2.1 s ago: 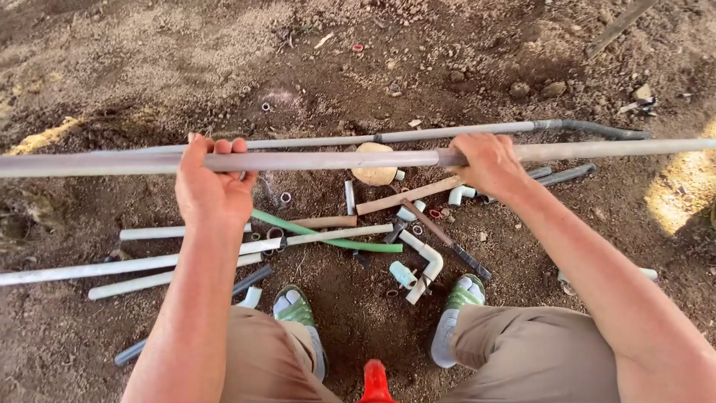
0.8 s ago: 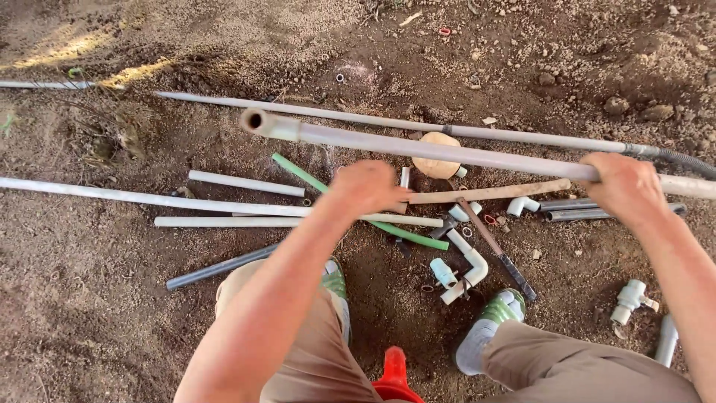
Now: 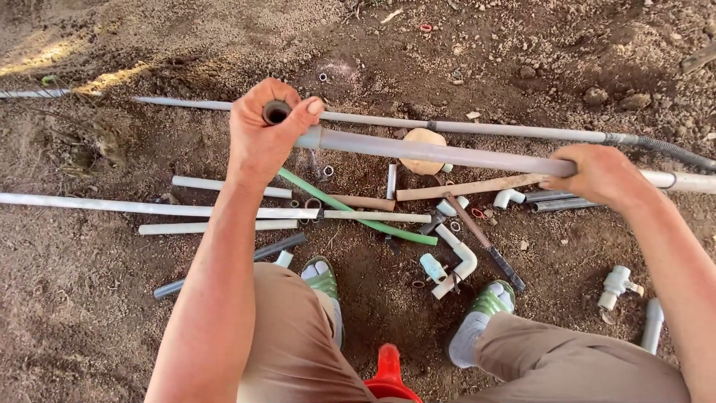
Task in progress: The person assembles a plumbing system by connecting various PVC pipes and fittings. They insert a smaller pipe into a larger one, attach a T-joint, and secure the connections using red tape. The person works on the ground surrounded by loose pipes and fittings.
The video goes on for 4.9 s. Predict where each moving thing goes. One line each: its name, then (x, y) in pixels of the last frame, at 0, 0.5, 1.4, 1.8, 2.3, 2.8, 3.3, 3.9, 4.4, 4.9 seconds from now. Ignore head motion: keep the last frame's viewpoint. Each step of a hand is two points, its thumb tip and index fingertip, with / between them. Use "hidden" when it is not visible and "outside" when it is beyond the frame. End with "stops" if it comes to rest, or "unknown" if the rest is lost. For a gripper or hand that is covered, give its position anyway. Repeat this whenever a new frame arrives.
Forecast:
grey PVC pipe with elbow end: (464, 157) (461, 161) (471, 151) (441, 134) (409, 149) (373, 131) (284, 119) (236, 127) (241, 127) (224, 98)
long grey PVC pipe with dark socket end: (696, 184) (688, 186) outside outside outside outside (705, 165) (690, 176) outside outside
left hand: (316, 105)/(295, 117) (319, 96)/(307, 119) (294, 56)/(290, 80) (287, 86)/(295, 94) (359, 119)/(368, 134) (348, 98)/(369, 111) (279, 81)/(308, 93) (108, 94)/(144, 98) (112, 93)/(144, 109) (253, 72)/(246, 77)
right hand: (548, 188)/(550, 183) (485, 176)/(488, 168) (490, 161)/(501, 149) (505, 170)/(517, 153) (588, 174)/(577, 138) (632, 184)/(630, 177) (541, 161)/(559, 158) (558, 168)/(571, 176) (575, 170)/(589, 176) (596, 165)/(605, 169)

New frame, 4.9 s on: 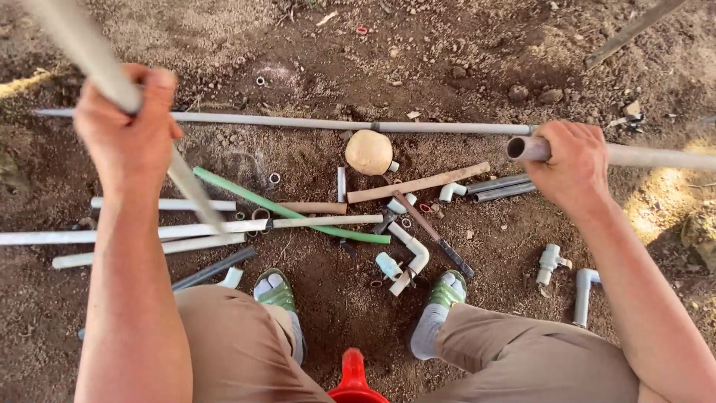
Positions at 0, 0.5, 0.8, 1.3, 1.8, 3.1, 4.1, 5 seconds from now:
grey PVC pipe with elbow end: (129, 98) (180, 221) (195, 272) (326, 213) stops
long grey PVC pipe with dark socket end: (621, 156) (572, 173) (566, 178) (559, 186) (591, 207) (644, 201) (665, 192) (667, 200)
long white PVC pipe with narrow tip: (166, 232) (166, 232) (166, 232) (166, 232) (179, 193) (120, 235) (206, 285) (202, 302)
black rubber tape strip: (270, 224) (270, 224) (270, 224) (270, 224) hidden (242, 197) (277, 212) hidden
left hand: (167, 69)/(160, 74) (257, 236)/(250, 227) (260, 289)/(258, 266) (257, 198)/(254, 176) (271, 220)/(268, 217) (260, 214)/(254, 194) (310, 221)/(290, 227) (332, 236)/(309, 247)
right hand: (524, 150)/(533, 153) (484, 188)/(490, 184) (478, 193)/(490, 187) (512, 209)/(522, 208) (537, 239)/(530, 223) (515, 221)/(507, 213) (499, 210)/(494, 198) (502, 216)/(499, 207)

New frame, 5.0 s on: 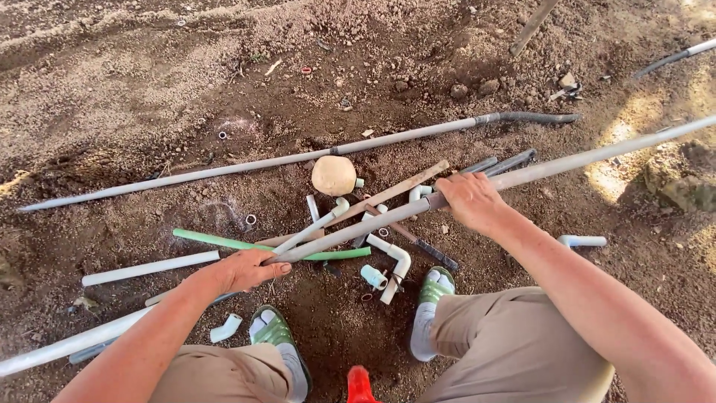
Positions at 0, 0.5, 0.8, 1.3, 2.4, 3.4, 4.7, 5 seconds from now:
long grey PVC pipe with dark socket end: (576, 161) (575, 165) (574, 166) (569, 171) (536, 187) (477, 174) (483, 186) (483, 182)
long white PVC pipe with narrow tip: (123, 326) (116, 339) (124, 331) (135, 320) (174, 316) (117, 276) (122, 296) (119, 282)
black rubber tape strip: hidden hidden hidden hidden (368, 252) (346, 214) (344, 234) (349, 228)
left hand: (296, 263)/(280, 279) (294, 272)/(277, 288) (294, 268)/(276, 287) (303, 267)/(281, 285) (332, 280)/(327, 270) (310, 240)/(309, 216) (338, 227)/(344, 223) (343, 236)/(349, 240)
right hand: (448, 210)/(444, 203) (451, 215)/(446, 209) (448, 214)/(444, 209) (453, 216)/(448, 216) (410, 234)/(404, 237) (375, 210)/(372, 211) (381, 237)/(374, 236) (381, 229)/(376, 229)

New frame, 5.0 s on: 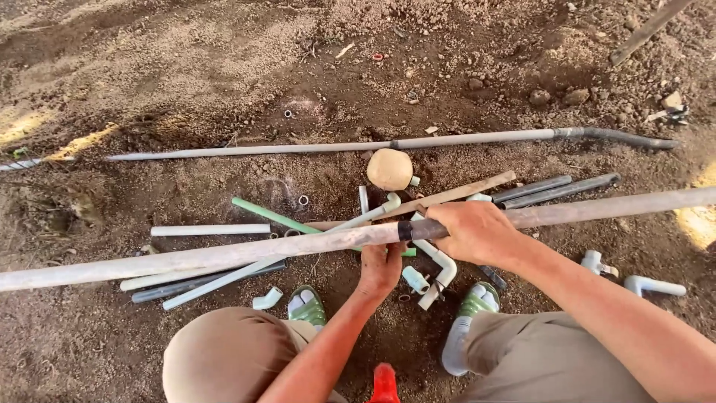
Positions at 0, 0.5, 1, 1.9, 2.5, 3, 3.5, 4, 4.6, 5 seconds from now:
long grey PVC pipe with dark socket end: (571, 212) (586, 201) (585, 210) (574, 215) (575, 218) (570, 231) (577, 232) (567, 239) (581, 217) (576, 222)
long white PVC pipe with narrow tip: (201, 256) (219, 246) (215, 257) (209, 258) (207, 267) (203, 289) (207, 286) (199, 299) (213, 268) (210, 278)
black rubber tape strip: (404, 231) (425, 221) (426, 230) (401, 233) (402, 240) (389, 250) (396, 251) (393, 259) (410, 252) (407, 247)
left hand: (398, 239)/(404, 244) (423, 249)/(425, 252) (422, 244)/(420, 242) (404, 242)/(404, 227) (409, 244)/(411, 238) (383, 225)/(384, 223) (427, 314)/(424, 326) (402, 239)/(397, 224) (426, 286)/(442, 272) (419, 283)/(430, 281)
right hand: (443, 240)/(438, 240) (456, 230)/(442, 212) (455, 239)/(444, 228) (456, 237)/(451, 238) (459, 244)/(449, 244) (448, 260)/(436, 255) (456, 263)/(453, 257) (453, 268)/(445, 264) (457, 248)/(451, 244) (459, 256)/(452, 248)

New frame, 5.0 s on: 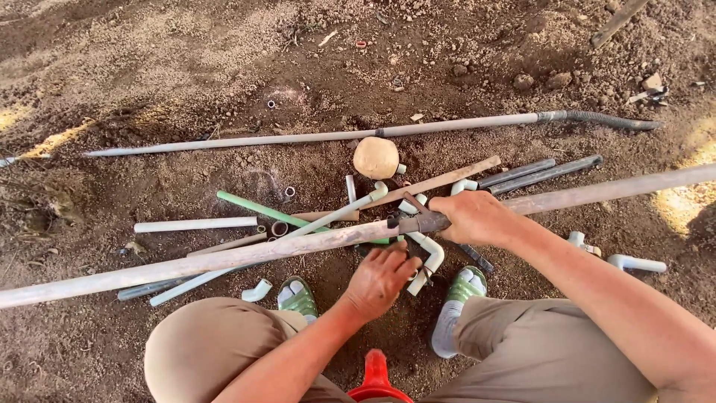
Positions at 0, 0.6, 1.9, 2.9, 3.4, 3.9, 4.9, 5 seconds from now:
long grey PVC pipe with dark socket end: (559, 198) (566, 198) (563, 213) (585, 202) (576, 198) (566, 186) (553, 180) (554, 180)
long white PVC pipe with narrow tip: (196, 265) (201, 259) (194, 281) (211, 253) (204, 253) (173, 238) stops
black rubber tape strip: (395, 229) (392, 226) (357, 210) (283, 226) (292, 223) (318, 179) (368, 231) (370, 230)
left hand: (407, 264)/(418, 262) (410, 258)/(382, 240) (361, 207)/(359, 208) (281, 234)/(281, 235) (281, 231)/(285, 236) (332, 188)/(334, 185) (397, 215)/(399, 204) (397, 217)/(400, 211)
right hand: (446, 237)/(439, 229) (443, 236)/(437, 226) (437, 253)/(424, 242) (432, 236)/(420, 223) (416, 241)/(424, 225) (433, 223)/(426, 212) (416, 219)/(377, 182) (416, 217)/(377, 182)

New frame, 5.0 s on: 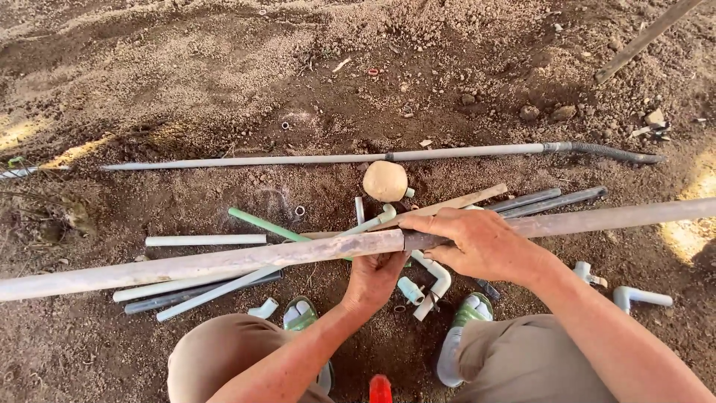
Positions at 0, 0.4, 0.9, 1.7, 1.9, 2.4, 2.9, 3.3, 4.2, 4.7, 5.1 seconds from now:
long grey PVC pipe with dark socket end: (565, 223) (568, 218) (565, 212) (577, 224) (572, 227) (567, 234) (570, 238) (572, 233) (575, 224) (575, 224) (583, 223)
long white PVC pipe with narrow tip: (201, 264) (206, 257) (209, 250) (217, 265) (213, 266) (206, 279) (207, 283) (211, 273) (217, 263) (219, 265) (224, 263)
black rubber tape strip: (383, 259) (403, 251) (413, 248) (409, 239) (406, 241) (400, 246) (399, 251) (402, 250) (409, 242) stops
left hand: (410, 246)/(413, 242) (417, 254)/(419, 258) (414, 271)/(413, 261) (418, 204)/(429, 198) (411, 197)/(419, 190) (406, 217)/(409, 213) (402, 221)/(408, 223) (390, 281)/(387, 292) (409, 261)/(408, 262) (416, 269)/(415, 271) (414, 259)/(409, 264)
right hand: (430, 250)/(394, 215) (433, 245)/(401, 213) (437, 239)/(409, 214) (428, 247)/(423, 244) (428, 248)/(415, 238) (424, 258)/(409, 240) (423, 263)/(402, 245) (428, 258)/(398, 234) (427, 250)/(404, 223) (431, 248)/(407, 222) (427, 250)/(398, 223)

